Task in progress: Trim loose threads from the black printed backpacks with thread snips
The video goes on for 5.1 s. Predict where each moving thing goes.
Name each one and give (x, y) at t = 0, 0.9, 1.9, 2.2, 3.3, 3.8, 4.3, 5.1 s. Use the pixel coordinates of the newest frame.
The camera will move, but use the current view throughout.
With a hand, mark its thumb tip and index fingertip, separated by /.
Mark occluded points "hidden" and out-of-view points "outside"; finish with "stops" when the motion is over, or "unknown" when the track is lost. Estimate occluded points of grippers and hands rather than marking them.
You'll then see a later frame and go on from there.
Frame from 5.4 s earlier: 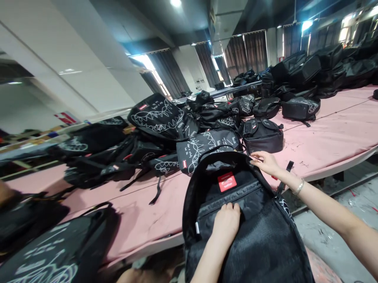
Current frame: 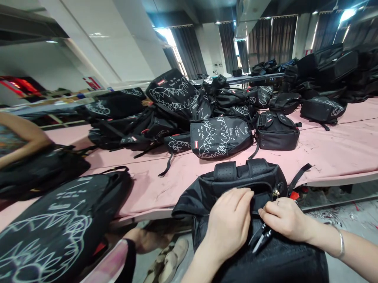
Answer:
black backpack with white scribble print: (251, 224) (252, 208) (244, 195) (251, 192) (241, 189) (245, 198) (260, 198) (255, 200)
black thread snips with red tie: (262, 237) (279, 179) (281, 167) (284, 179) (274, 184) (284, 182) (292, 178) (249, 223)
left hand: (247, 208)/(254, 197) (233, 200)/(232, 190) (211, 175)/(209, 181) (240, 163)/(239, 160) (239, 139)/(237, 141) (207, 184)/(211, 189) (229, 197)/(232, 194) (223, 177)/(225, 179)
right hand: (264, 214)/(266, 218) (274, 180)/(271, 181) (276, 166)/(275, 170) (280, 178)/(278, 180) (267, 183)/(272, 191) (276, 181)/(276, 184) (281, 184)/(280, 184) (250, 219)/(235, 216)

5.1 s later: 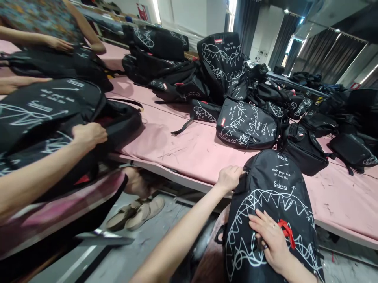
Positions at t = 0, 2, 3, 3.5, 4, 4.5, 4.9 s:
black backpack with white scribble print: (273, 216) (280, 208) (278, 210) (276, 208) (277, 206) (280, 207) (282, 207)
black thread snips with red tie: (261, 240) (262, 275) outside outside outside outside outside
left hand: (244, 171)/(243, 174) (231, 239)/(235, 238) (222, 202)/(222, 197) (186, 270)/outside (182, 262)/(199, 248) (185, 259)/(201, 256) (284, 263)/(282, 256)
right hand: (262, 235)/(249, 224) (267, 264)/(253, 248) outside/(268, 266) outside/(267, 266) outside/(280, 276) outside/(320, 277) (324, 275)/(317, 273)

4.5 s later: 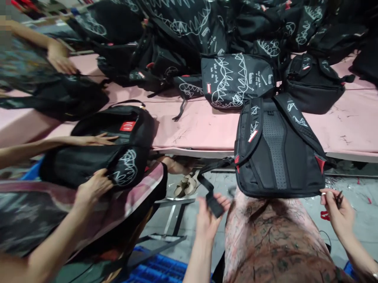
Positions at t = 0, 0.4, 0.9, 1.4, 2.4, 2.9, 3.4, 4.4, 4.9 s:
black backpack with white scribble print: (276, 149) (279, 148) (283, 147) (283, 148) (286, 148) (270, 148) (258, 144) (259, 148) (261, 141)
black thread snips with red tie: (338, 200) (332, 195) (303, 199) (294, 201) (333, 200) hidden hidden (279, 202) (304, 187)
left hand: (202, 198)/(214, 195) (280, 188)/(279, 184) (275, 179)/(274, 184) (277, 179)/(274, 183) (295, 200)/(294, 212) (289, 201)/(288, 193) (270, 195)/(269, 197) (213, 171)/(212, 174) (279, 186)/(283, 183)
right hand: (326, 195)/(321, 192) (322, 190)/(317, 190) (305, 205)/(301, 196) (290, 201)/(291, 202) (328, 196)/(320, 191) unknown

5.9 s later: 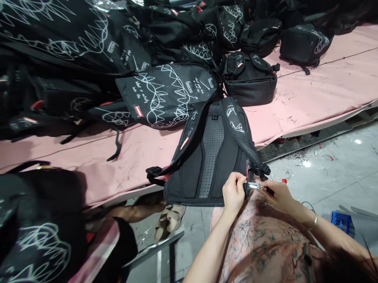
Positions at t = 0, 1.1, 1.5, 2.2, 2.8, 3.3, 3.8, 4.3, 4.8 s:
black backpack with white scribble print: (213, 155) (211, 156) (234, 153) (233, 158) (233, 169) (230, 166) (227, 165) (224, 166) (219, 169)
black thread snips with red tie: (260, 187) (260, 162) (287, 142) (259, 160) (221, 152) (229, 160) (224, 160) (226, 159) (220, 158)
left hand: (242, 178)/(243, 183) (244, 199)/(241, 183) (213, 196)/(210, 184) (184, 193)/(171, 198) (199, 181)/(201, 173) (207, 174)/(206, 165) (207, 173)/(208, 164) (206, 174)/(207, 165) (204, 176)/(206, 166)
right hand: (260, 191)/(258, 189) (249, 169)/(252, 163) (276, 151)/(277, 143) (249, 161)/(252, 166) (211, 164)/(222, 160) (226, 164)/(230, 162) (223, 163)/(224, 163) (224, 163)/(225, 160) (218, 160)/(221, 159)

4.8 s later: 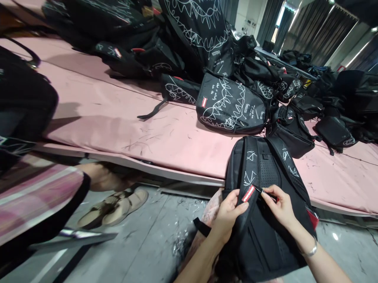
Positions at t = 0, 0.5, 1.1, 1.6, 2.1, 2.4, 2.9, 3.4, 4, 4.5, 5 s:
black thread snips with red tie: (265, 193) (264, 180) (257, 175) (253, 178) (241, 192) (246, 183) (256, 176) (254, 176) (245, 189) (252, 178) (258, 174)
left hand: (249, 204)/(248, 193) (240, 204)/(240, 188) (236, 204)/(241, 189) (236, 205)/(241, 190) (239, 205)/(244, 191) (239, 204)/(242, 190) (235, 201)/(241, 189) (235, 200)/(242, 189) (240, 208)/(245, 188) (237, 202)/(242, 188) (232, 188)/(234, 183)
right hand: (264, 194)/(263, 194) (263, 184)/(263, 181) (255, 182)/(254, 179) (250, 186)/(249, 182) (244, 193)/(244, 189) (244, 188)/(243, 185) (257, 179)/(253, 174) (254, 179)/(250, 176) (249, 188)/(243, 185) (256, 180)/(254, 176) (249, 179)/(256, 183)

